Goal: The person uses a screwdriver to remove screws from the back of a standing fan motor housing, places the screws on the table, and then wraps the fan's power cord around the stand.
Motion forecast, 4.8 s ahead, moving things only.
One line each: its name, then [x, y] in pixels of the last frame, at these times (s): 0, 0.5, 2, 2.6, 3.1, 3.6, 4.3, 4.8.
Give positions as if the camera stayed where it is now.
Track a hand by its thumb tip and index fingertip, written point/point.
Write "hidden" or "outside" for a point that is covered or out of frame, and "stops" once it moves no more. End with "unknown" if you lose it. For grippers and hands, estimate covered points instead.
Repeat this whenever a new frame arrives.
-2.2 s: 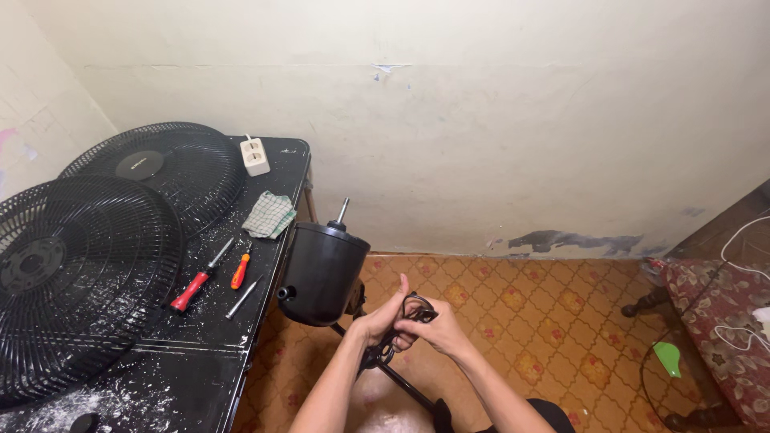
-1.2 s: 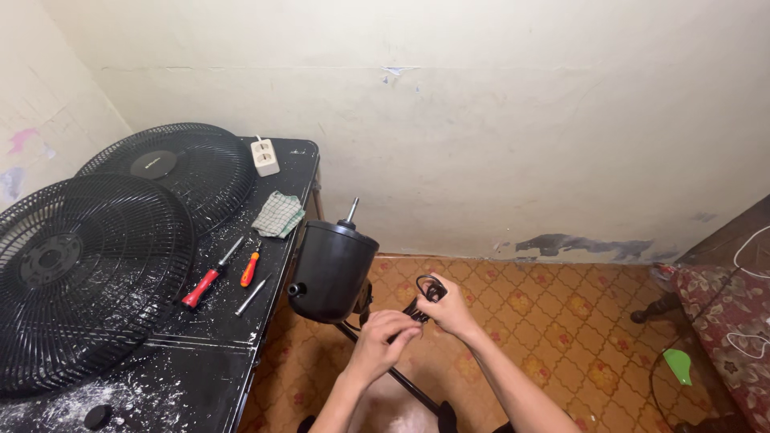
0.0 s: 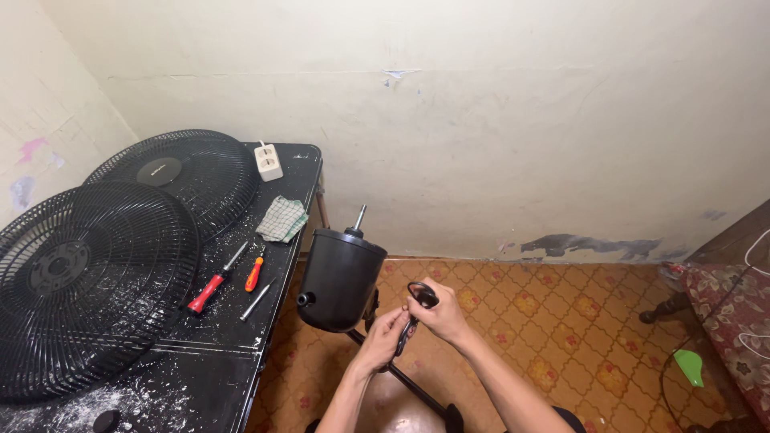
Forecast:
black bundled power cord: [413, 318] [414, 308] [408, 309] [408, 306] [406, 312] [406, 307] [400, 301] [409, 314]
left hand: [407, 314]/[416, 322] [406, 311]/[410, 299] [402, 305]/[400, 307] [402, 303]/[400, 306] [405, 311]/[414, 311] [407, 314]/[411, 306] [399, 303]/[407, 309] [405, 315]/[404, 327]
right hand: [410, 299]/[415, 292] [413, 331]/[414, 325] [410, 319]/[410, 311] [410, 311]/[413, 306] [412, 313]/[415, 308] [413, 313]/[415, 309] [420, 316]/[417, 308] [427, 331]/[415, 320]

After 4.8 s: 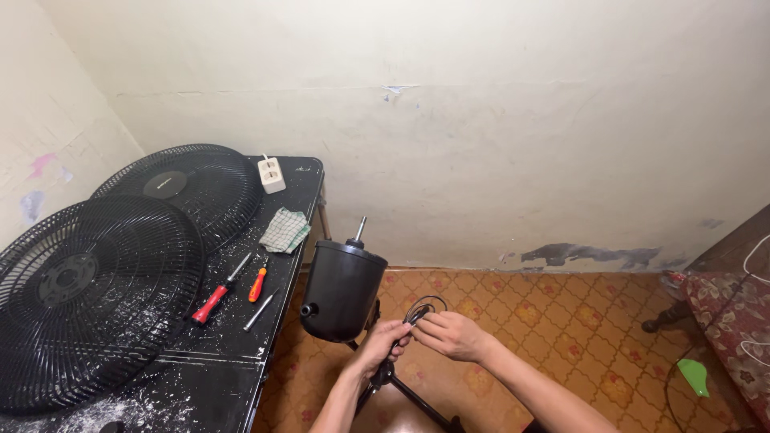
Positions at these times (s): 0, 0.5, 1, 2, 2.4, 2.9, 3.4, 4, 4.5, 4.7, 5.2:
black bundled power cord: [410, 324] [411, 320] [414, 322] [420, 322] [418, 318] [414, 320] [419, 322] [420, 321] [425, 316] [386, 373] [386, 373]
left hand: [407, 325]/[406, 336] [416, 324]/[408, 313] [420, 325]/[411, 321] [413, 317]/[413, 316] [416, 328]/[418, 317] [410, 325]/[414, 317] [414, 329]/[419, 320] [415, 327]/[418, 319] [390, 331]/[383, 332] [371, 322]/[347, 315] [372, 315]/[367, 308]
right hand: [428, 340]/[417, 330] [420, 331]/[419, 324] [419, 328]/[422, 319] [422, 327]/[425, 324] [424, 321]/[423, 327] [421, 330]/[424, 320] [426, 325]/[424, 336] [422, 329]/[427, 327] [440, 310]/[428, 316] [422, 319]/[413, 319] [365, 338]/[360, 314]

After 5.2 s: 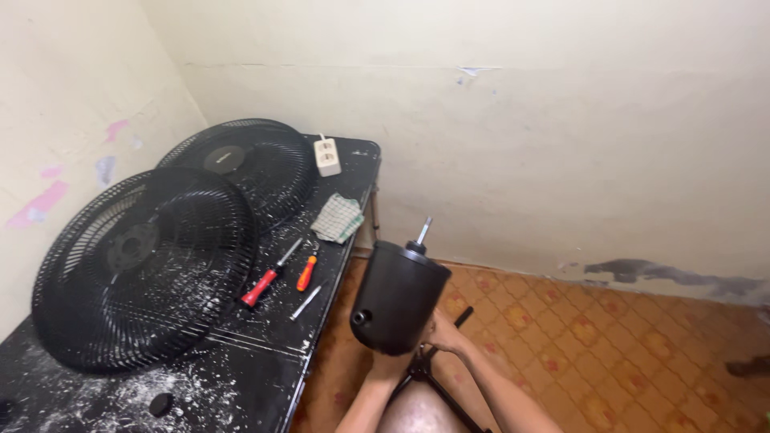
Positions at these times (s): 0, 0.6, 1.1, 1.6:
black fan motor housing on stand: [398, 298] [386, 281] [391, 290] [383, 270]
left hand: [431, 322]/[425, 313] [412, 311]/[413, 300] [409, 325]/[400, 338] [425, 294]/[409, 287]
right hand: [414, 339]/[411, 312] [407, 317]/[408, 310] [410, 337]/[407, 312] [404, 328]/[406, 310]

